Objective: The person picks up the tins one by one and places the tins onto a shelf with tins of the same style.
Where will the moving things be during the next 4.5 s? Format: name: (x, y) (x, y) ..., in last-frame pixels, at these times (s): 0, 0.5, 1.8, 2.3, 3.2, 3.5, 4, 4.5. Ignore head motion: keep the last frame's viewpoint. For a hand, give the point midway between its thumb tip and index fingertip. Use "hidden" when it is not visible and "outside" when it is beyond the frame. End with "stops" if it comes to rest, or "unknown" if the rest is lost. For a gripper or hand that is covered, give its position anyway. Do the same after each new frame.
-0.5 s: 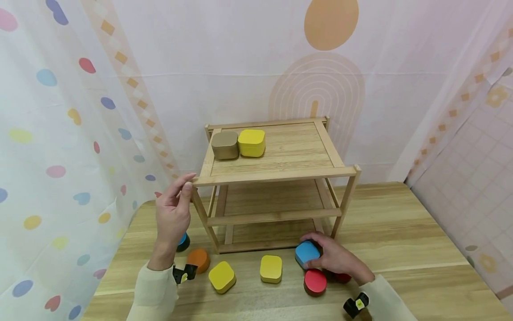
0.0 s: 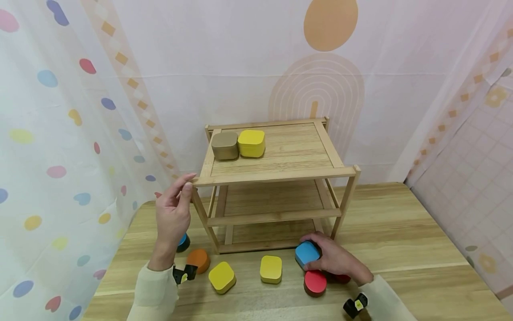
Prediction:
blue square tin: (307, 255) (307, 253) (307, 248) (303, 246) (301, 237) (299, 233) (297, 224) (298, 192)
right hand: (289, 252) (289, 250) (289, 248) (284, 246) (282, 239) (281, 234) (280, 226) (281, 195)

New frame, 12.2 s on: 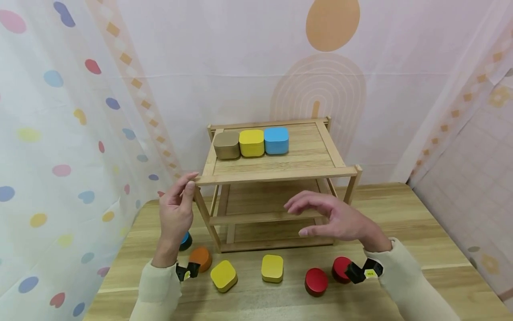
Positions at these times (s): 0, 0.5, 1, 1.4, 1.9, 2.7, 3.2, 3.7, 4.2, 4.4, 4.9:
right hand: (285, 223) (277, 237) (270, 247) (264, 256) (260, 261) (257, 267) stops

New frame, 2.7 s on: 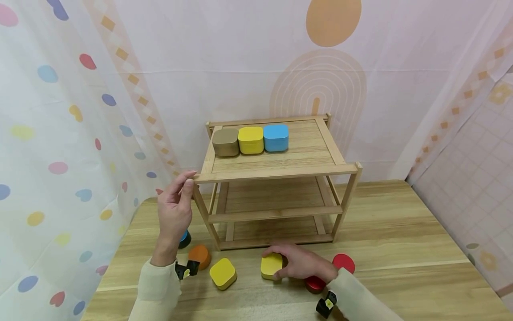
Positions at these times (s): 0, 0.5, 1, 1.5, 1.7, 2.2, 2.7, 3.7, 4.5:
yellow square tin: (272, 266) (271, 265) (272, 265) (271, 265) (272, 265) (272, 264) (272, 262) (273, 254) (275, 247)
right hand: (256, 265) (256, 264) (256, 265) (256, 266) (256, 266) (256, 264) (257, 260) (258, 252) (260, 245)

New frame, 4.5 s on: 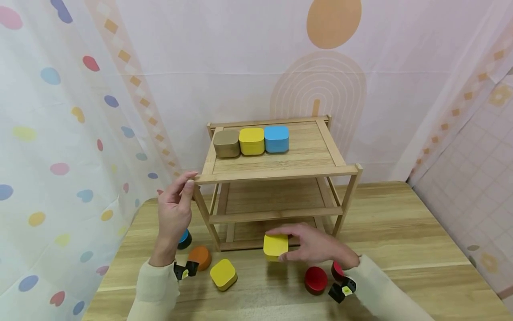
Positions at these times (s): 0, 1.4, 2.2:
yellow square tin: (276, 247) (286, 213) (292, 184)
right hand: (260, 245) (272, 211) (280, 183)

